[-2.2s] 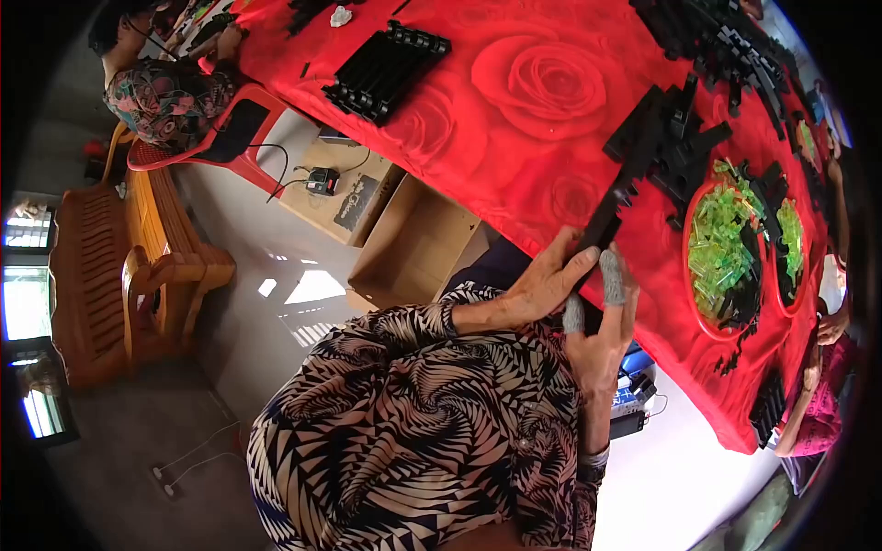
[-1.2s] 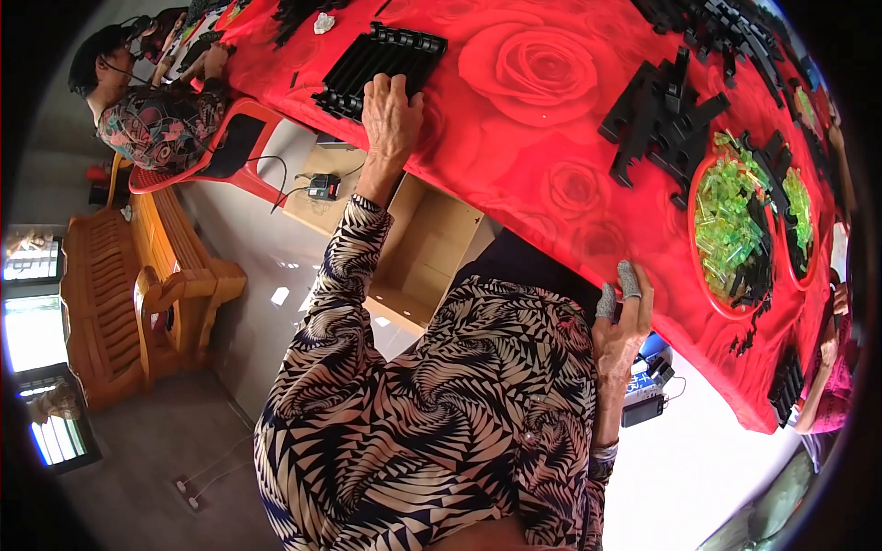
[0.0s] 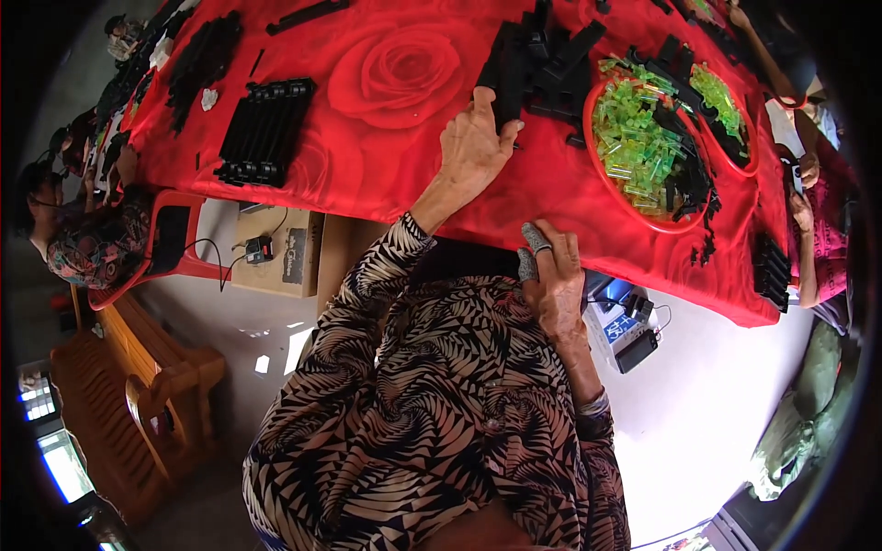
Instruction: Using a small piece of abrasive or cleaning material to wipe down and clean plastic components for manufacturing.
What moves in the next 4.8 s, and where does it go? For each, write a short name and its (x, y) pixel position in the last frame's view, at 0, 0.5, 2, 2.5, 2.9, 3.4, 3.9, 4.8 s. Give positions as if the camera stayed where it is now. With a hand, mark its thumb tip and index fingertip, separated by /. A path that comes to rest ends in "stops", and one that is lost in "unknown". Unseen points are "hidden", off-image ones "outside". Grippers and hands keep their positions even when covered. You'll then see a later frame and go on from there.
black plastic level frame: (507, 83) (500, 115) (525, 258) (506, 244) (509, 238) (506, 239) (513, 229) (511, 232)
left hand: (515, 125)/(486, 103) (476, 144)/(488, 129) (495, 252)/(514, 265) (479, 241)/(502, 252) (480, 240)/(502, 249) (481, 241)/(501, 255) (489, 234)/(510, 246) (491, 236)/(501, 247)
right hand: (537, 273)/(534, 236) (541, 266)/(535, 229) (587, 216)/(594, 197) (683, 215)/(691, 204) (651, 198)/(643, 185) (646, 198)/(639, 181) (581, 226)/(581, 198) (525, 242)/(528, 231)

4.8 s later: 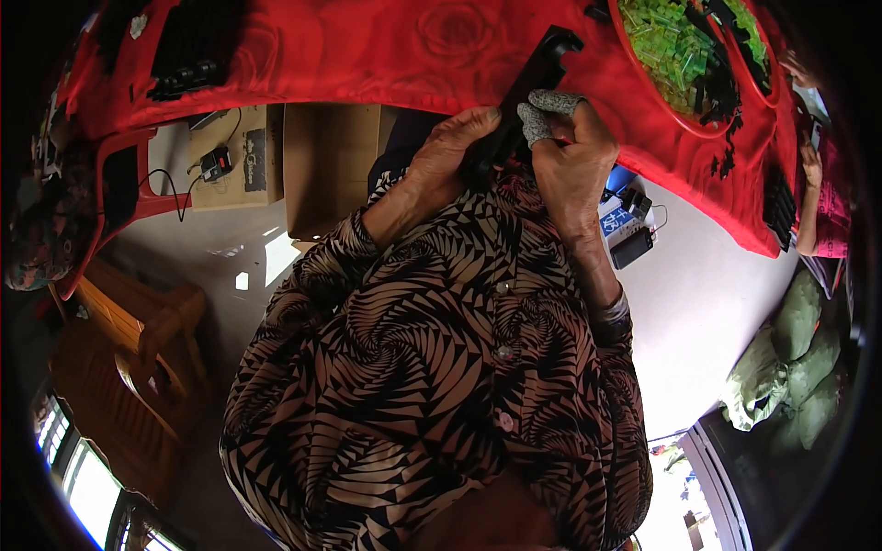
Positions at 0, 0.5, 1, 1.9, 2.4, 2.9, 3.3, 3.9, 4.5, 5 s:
black plastic level frame: (518, 106) (519, 106) (518, 106) (514, 105) (517, 100) (520, 98) (517, 100) (514, 99) (522, 137) (503, 166)
left hand: (489, 110)/(501, 124) (490, 111)/(500, 123) (487, 110)/(501, 124) (489, 112)/(496, 121) (490, 108)/(499, 119) (489, 105)/(504, 120) (488, 108)/(503, 126) (482, 103)/(497, 123) (489, 119)/(505, 138) (508, 184)/(499, 171)
right hand: (535, 119)/(540, 106) (536, 126)/(541, 108) (548, 143)/(542, 113) (515, 161)/(527, 137) (510, 161)/(518, 148) (513, 167)/(518, 153) (515, 168)/(523, 143) (494, 164)/(520, 112) (608, 151)/(629, 120) (549, 200)/(536, 157)

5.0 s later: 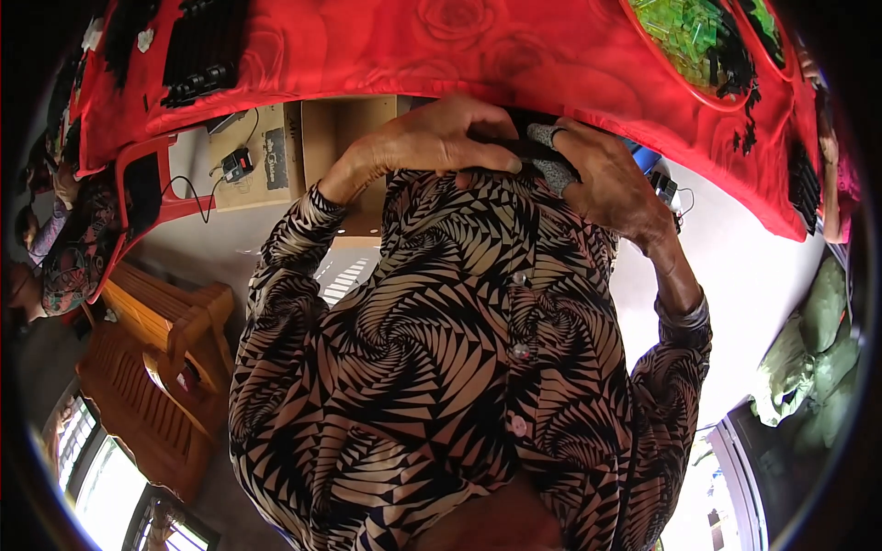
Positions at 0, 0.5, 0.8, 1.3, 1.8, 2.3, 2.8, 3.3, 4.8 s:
black plastic level frame: (517, 147) (522, 160) (520, 164) (526, 150) (521, 122) (510, 146) (526, 131) (536, 92) (517, 81)
small green bubble vial: hidden hidden hidden hidden hidden hidden (526, 135) (521, 102) hidden
left hand: (522, 165)/(514, 153) (499, 168)/(506, 147) (503, 176)/(500, 155) (509, 161)/(519, 148) (490, 133)/(501, 113) (477, 153)/(495, 134) (477, 129)/(487, 115) (474, 105)/(481, 112) (495, 102)/(520, 109)
right hand: (567, 181)/(551, 137) (555, 193)/(548, 156) (548, 190)/(542, 157) (570, 177)/(556, 155) (581, 150)/(567, 127) (540, 170)/(535, 153) (594, 109)/(606, 67) (625, 78)/(616, 55) (710, 74)/(720, 72)

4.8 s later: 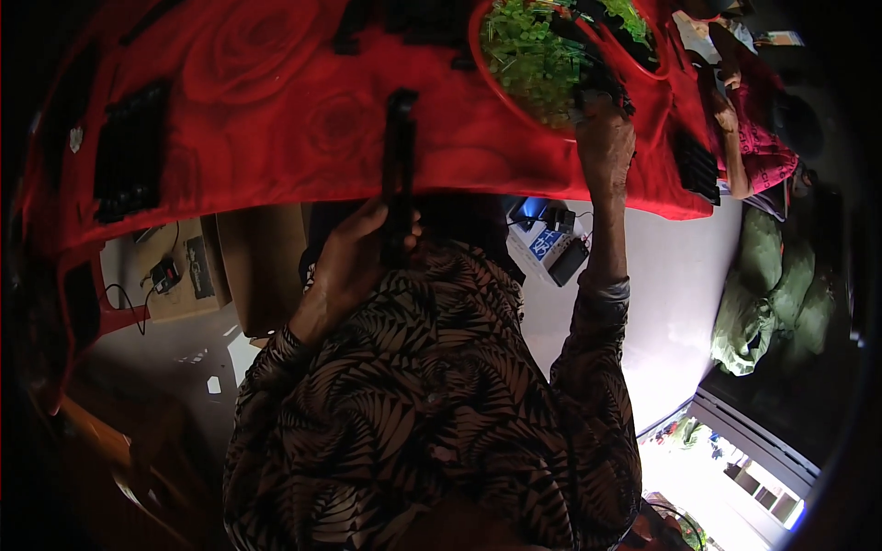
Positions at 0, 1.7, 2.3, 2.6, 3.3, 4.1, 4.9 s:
black plastic level frame: (398, 176) (393, 145) (414, 155) (417, 180) (407, 192) (404, 190) (404, 185)
small black plastic strip: hidden (437, 208) (443, 219) (451, 214) (421, 184) (416, 196) (413, 198)
left hand: (381, 202)/(405, 199) (425, 222)/(411, 205) (434, 232)/(419, 197) (416, 196)/(426, 208) (374, 209)/(402, 208) (377, 207)/(405, 212) (402, 228)/(408, 209)
right hand: (579, 110)/(590, 105) (461, 199)/(460, 167) (462, 211)/(449, 177) (471, 204)/(466, 170) (456, 159)/(433, 135) (453, 160)/(425, 145) (438, 171)/(425, 153)

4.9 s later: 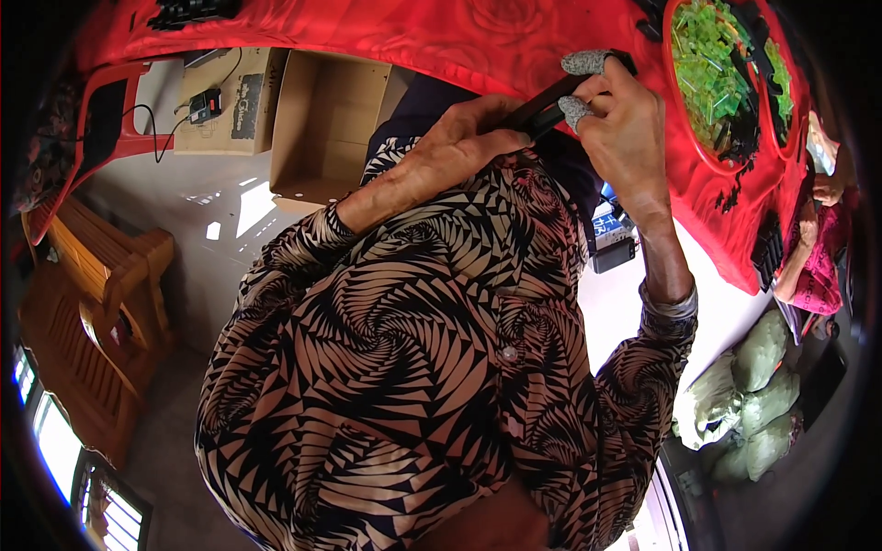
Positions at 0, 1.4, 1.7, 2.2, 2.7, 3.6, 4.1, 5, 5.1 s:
small black plastic strip: (547, 120) hidden hidden hidden (538, 129) stops
left hand: (526, 143)/(533, 127) (523, 113)/(512, 102) (516, 115)/(506, 100) (518, 142)/(528, 108) (515, 147)/(527, 130) (525, 144)/(530, 135) (521, 138)/(534, 129) (517, 137)/(525, 130) (516, 138)/(524, 131)
right hand: (587, 108)/(583, 84) (575, 120)/(580, 94) (577, 123)/(582, 104) (573, 119)/(577, 94) (580, 126)/(578, 96) (579, 125)/(582, 82) (574, 130)/(571, 80) (582, 132)/(571, 85) (571, 132)/(574, 102)

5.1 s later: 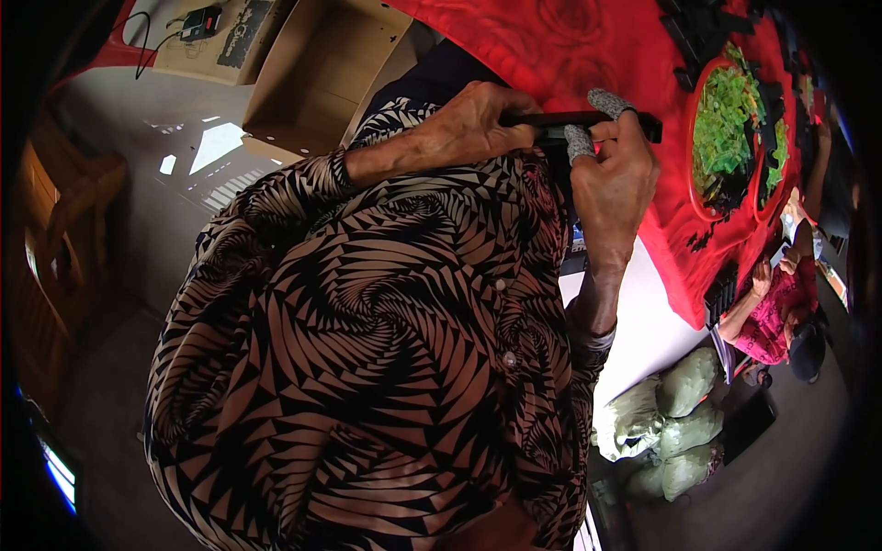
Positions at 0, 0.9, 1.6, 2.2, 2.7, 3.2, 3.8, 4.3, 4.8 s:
left hand: (531, 135)/(538, 130) (535, 130)/(536, 121) (527, 131)/(529, 127) (529, 132)/(527, 127) (526, 131)/(527, 122) (537, 136)/(535, 118) (547, 129)/(538, 110) (545, 119)/(541, 123) (527, 134)/(525, 116)
right hand: (588, 145)/(599, 119) (584, 140)/(594, 109) (586, 154)/(597, 131) (576, 151)/(592, 114) (574, 150)/(590, 113) (576, 152)/(593, 117) (628, 136)/(653, 128) (622, 134)/(644, 127) (607, 178)/(622, 134)

